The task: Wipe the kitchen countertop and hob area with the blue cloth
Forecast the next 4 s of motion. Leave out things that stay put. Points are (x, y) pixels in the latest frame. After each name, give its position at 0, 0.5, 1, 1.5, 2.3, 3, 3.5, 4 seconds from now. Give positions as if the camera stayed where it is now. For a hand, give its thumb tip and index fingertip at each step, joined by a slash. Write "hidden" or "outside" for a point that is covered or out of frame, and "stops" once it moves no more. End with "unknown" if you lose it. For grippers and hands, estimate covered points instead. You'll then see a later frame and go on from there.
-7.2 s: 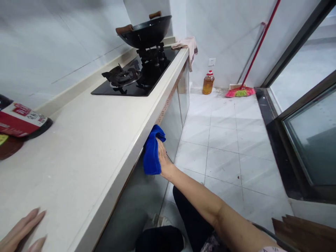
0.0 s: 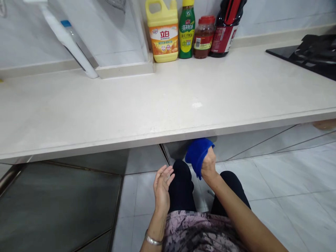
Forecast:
blue cloth: (198, 154) (170, 161) (150, 158) (106, 164) (146, 174) (151, 187) (160, 203) (127, 163)
left hand: (164, 172)/(165, 167) (155, 176)/(157, 171) (154, 183)/(155, 180) unknown
right hand: (200, 151)/(195, 156) (169, 157)/(167, 160) (153, 159)/(149, 162) (114, 164)/(113, 164) (156, 177)/(149, 175) (160, 181)/(154, 180) (168, 173)/(162, 163) (202, 131)/(199, 116)

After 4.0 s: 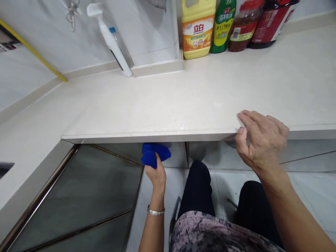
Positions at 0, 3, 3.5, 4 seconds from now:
blue cloth: (154, 153) (161, 150) (175, 148) hidden
left hand: (156, 154)/(153, 152) (165, 153)/(165, 152) (180, 154)/(182, 154) unknown

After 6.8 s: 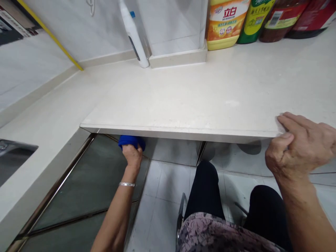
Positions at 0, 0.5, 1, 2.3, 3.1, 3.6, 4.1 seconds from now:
blue cloth: hidden (180, 146) (166, 145) hidden (179, 146) (186, 146) (155, 143)

